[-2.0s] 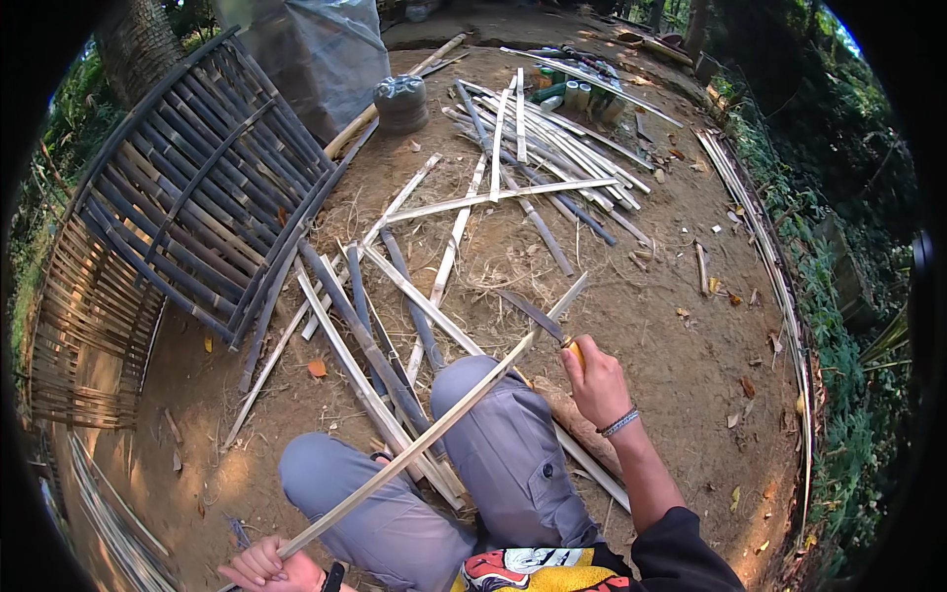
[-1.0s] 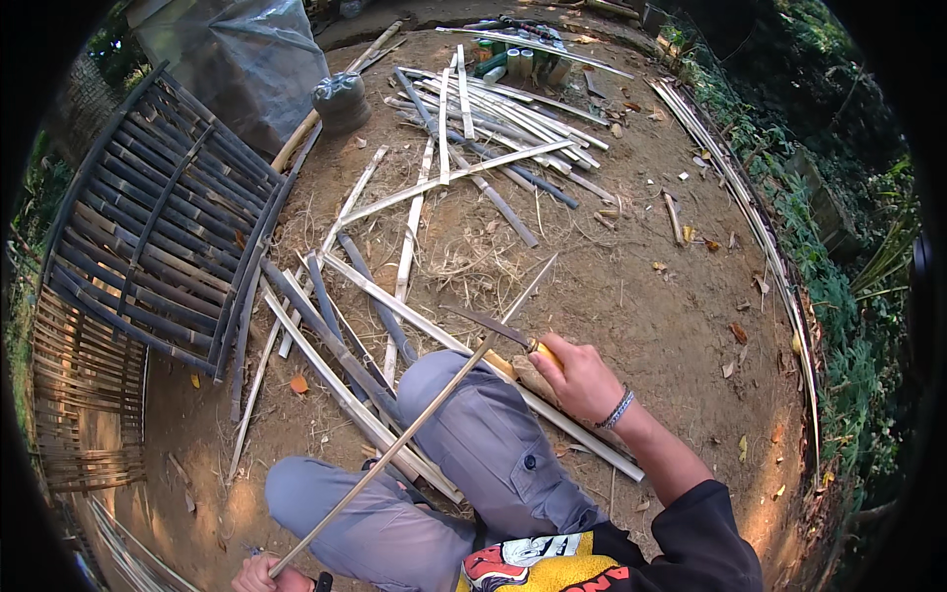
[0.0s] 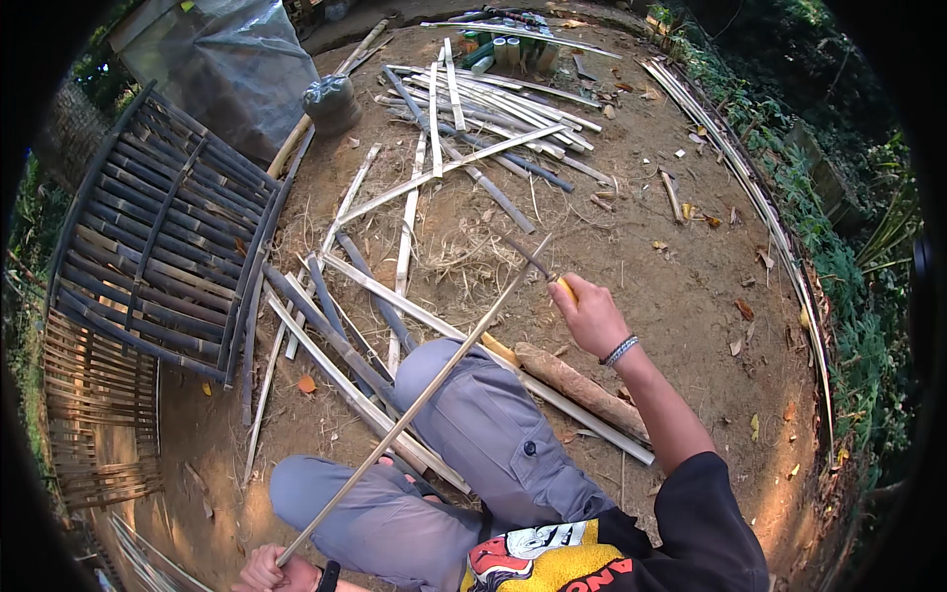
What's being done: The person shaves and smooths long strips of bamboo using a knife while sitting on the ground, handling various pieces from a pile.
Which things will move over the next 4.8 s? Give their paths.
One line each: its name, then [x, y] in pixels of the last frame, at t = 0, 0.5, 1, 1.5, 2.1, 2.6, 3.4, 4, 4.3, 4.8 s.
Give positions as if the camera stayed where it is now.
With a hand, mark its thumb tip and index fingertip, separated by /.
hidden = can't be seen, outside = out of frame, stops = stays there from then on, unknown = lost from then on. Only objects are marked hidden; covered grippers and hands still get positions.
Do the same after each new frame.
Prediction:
knife with yellow handle: [542, 268] [480, 338] [545, 260] [537, 262] [525, 265] [480, 322] [480, 321] [483, 322] [485, 329] [488, 318]
left hand: [227, 585]/outside [235, 576]/[270, 587] [235, 573]/[269, 584] [235, 573]/[269, 584] [239, 567]/[270, 578] [245, 546]/[268, 560] [247, 541]/[269, 554] stops
right hand: [547, 297]/[559, 306] [514, 338]/[531, 336] [546, 289]/[559, 301] [548, 281]/[560, 292] [544, 282]/[555, 289] [513, 331]/[525, 325] [505, 342]/[519, 332] [514, 336]/[531, 331] [512, 341]/[528, 338] [522, 324]/[536, 326]

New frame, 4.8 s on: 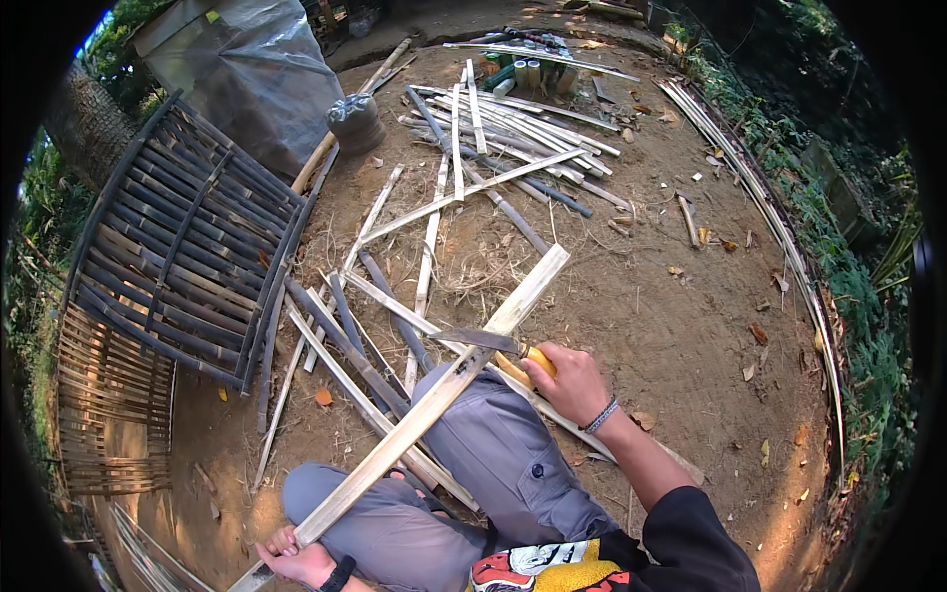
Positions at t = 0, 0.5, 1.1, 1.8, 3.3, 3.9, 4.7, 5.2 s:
knife with yellow handle: [503, 343] [526, 318] [547, 297] [539, 293] [546, 349] [553, 349] [543, 351] [527, 355]
long bamboo strip with dark knot mark: [419, 419] [419, 418] [417, 413] [412, 410] [422, 445] [425, 437] [422, 438] [415, 438]
left hand: [256, 540]/[276, 553] [255, 542]/[275, 555] [254, 540]/[274, 555] [254, 540]/[275, 556] [242, 542]/[262, 540] stops
right hand: [535, 350]/[549, 352] [543, 337]/[559, 340] [554, 318]/[564, 326] [555, 303]/[562, 313] [555, 361]/[564, 348] [569, 362]/[576, 355] [565, 357]/[576, 357] [552, 361]/[565, 359]

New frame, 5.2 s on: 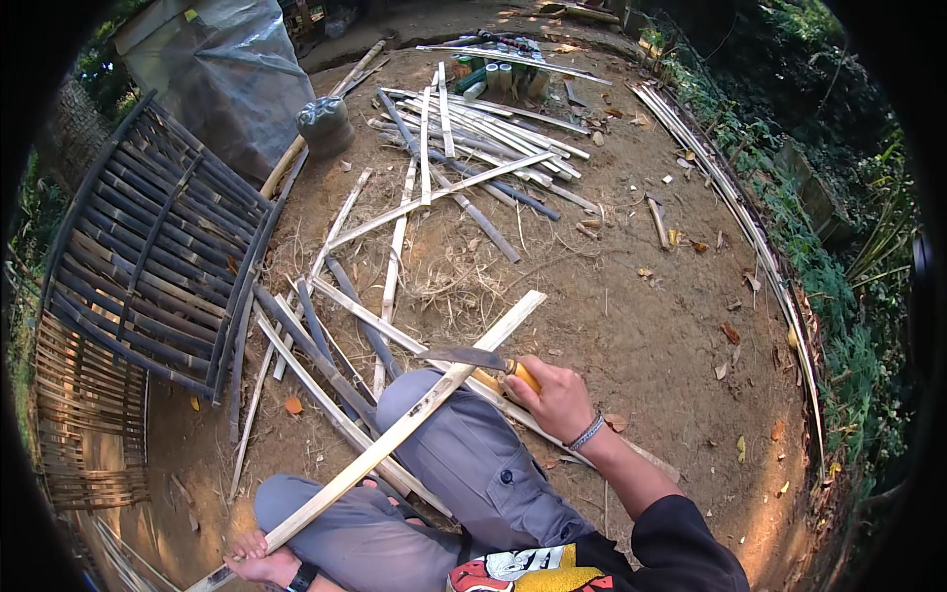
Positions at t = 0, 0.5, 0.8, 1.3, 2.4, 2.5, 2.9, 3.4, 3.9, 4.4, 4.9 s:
knife with yellow handle: [493, 361] [532, 315] [539, 310] [542, 305] [595, 351] [549, 378] [514, 393] [513, 389] [521, 360] [500, 396] [529, 352]
long bamboo strip with dark knot mark: [385, 445] [382, 447] [382, 446] [377, 450] [391, 472] [394, 471] [397, 467] stops
right hand: [518, 366]/[532, 363] [538, 344]/[551, 344] [540, 344]/[553, 348] [546, 334]/[558, 336] [584, 380]/[579, 383] [552, 396]/[558, 387] [539, 391]/[547, 387] [535, 387]/[546, 387] [528, 377]/[540, 371] [517, 407]/[533, 400] [533, 376]/[545, 374]

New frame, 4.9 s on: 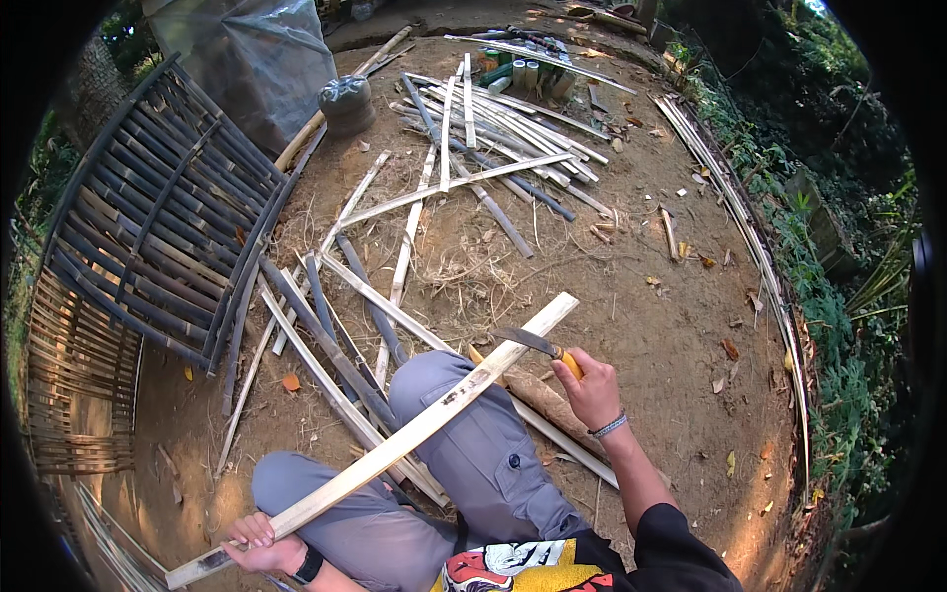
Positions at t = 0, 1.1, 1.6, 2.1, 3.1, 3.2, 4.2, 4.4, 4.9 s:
knife with yellow handle: [545, 346] [510, 388] [568, 325] [555, 345] [550, 343] [533, 360] [527, 372] [546, 351] [569, 323]
right hand: [547, 370]/[558, 369] [536, 387]/[550, 382] [564, 356]/[576, 361] [557, 361]/[569, 366] [557, 361]/[571, 370] [548, 373]/[563, 378] [548, 374]/[563, 373] [555, 365]/[567, 368] [565, 352]/[580, 358]

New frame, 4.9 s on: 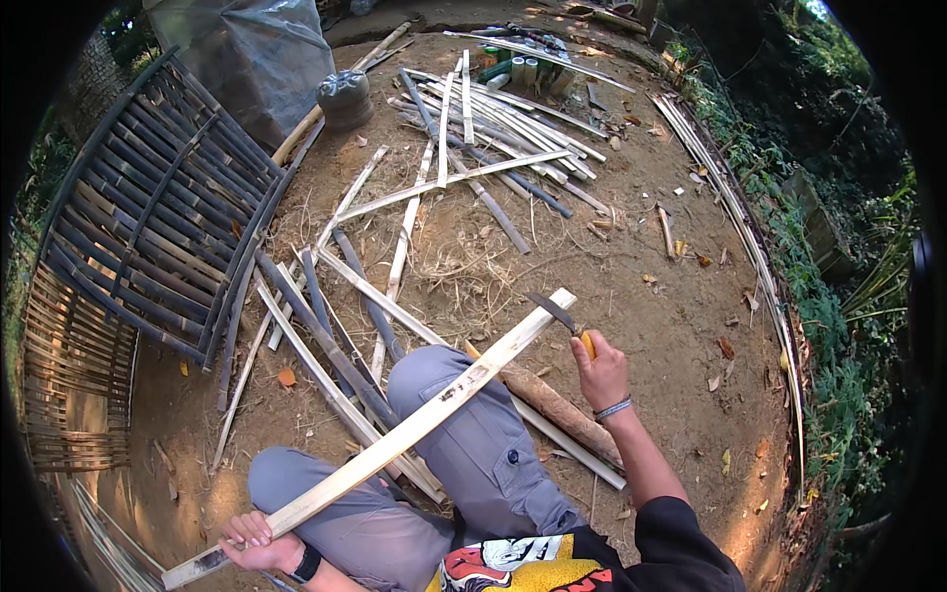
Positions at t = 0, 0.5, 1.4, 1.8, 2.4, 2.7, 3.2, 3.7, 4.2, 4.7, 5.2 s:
knife with yellow handle: [567, 320] [553, 345] [540, 358] [582, 343] [562, 355] [547, 373] [552, 357] [581, 339] [602, 353] [626, 310] [533, 227]
long bamboo strip with dark knot mark: [391, 445] [389, 446] [390, 446] [392, 467] [396, 466] [396, 471] [402, 470] [401, 468] [400, 475] [163, 372] [226, 245]
left hand: [214, 538]/[238, 541] [214, 536]/[237, 540] [215, 535]/[236, 538] [211, 536]/[235, 538] [212, 548]/[240, 549] [214, 555]/[241, 553] [214, 567]/[242, 564] [211, 565]/[239, 562] [208, 566]/[233, 564] unknown
right hand: [562, 349]/[577, 355] [558, 358]/[571, 361] [557, 359]/[571, 363] [588, 361]/[578, 380] [559, 395]/[575, 396] [551, 400]/[572, 402] [556, 392]/[573, 395] [575, 367]/[588, 374] [599, 364]/[609, 377] [620, 333]/[607, 348] [536, 263]/[521, 279]

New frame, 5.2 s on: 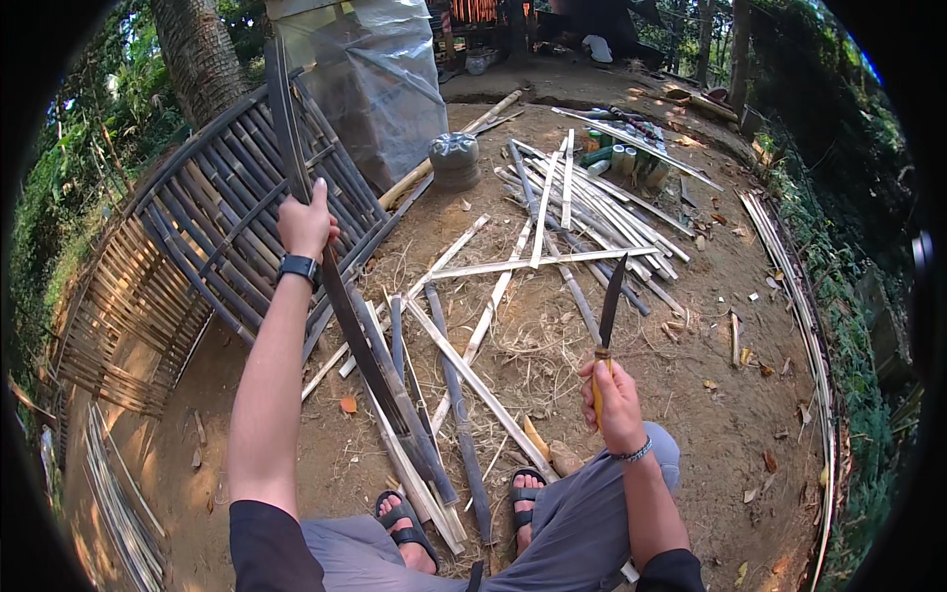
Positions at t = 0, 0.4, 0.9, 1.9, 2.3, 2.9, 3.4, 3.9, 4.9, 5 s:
knife with yellow handle: [607, 329] [679, 330] [614, 322] [587, 313] [597, 364] [669, 531] [639, 453] [619, 461] [640, 343] [606, 339]
long bamboo strip with dark knot mark: [329, 274] [402, 389] stops
pale flat bamboo strip with dark back: [542, 260] [542, 260] [542, 260] [542, 260] [542, 260] [542, 260] [579, 370] [570, 358] [581, 332] [563, 329]
grey-brown bamboo strip: [568, 277] [568, 277] [572, 272] [560, 260] [568, 288] [603, 387] stops
left hand: [325, 181]/[324, 208] [387, 335]/[359, 314] [291, 461]/[285, 452] [263, 438]/[262, 433] [290, 419]/[284, 409] [332, 415]/[330, 397] [315, 416]/[312, 403] [318, 417]/[311, 404] [340, 420]/[325, 390] [379, 418]/[361, 373]
right hand: [602, 361]/[587, 372] [652, 349]/[646, 356] [603, 343]/[615, 339] [588, 341]/[600, 328] [612, 390]/[621, 375] [674, 554]/[689, 545] [638, 479]/[657, 469] [631, 480]/[643, 467] [619, 371]/[621, 370] [582, 367]/[587, 369]

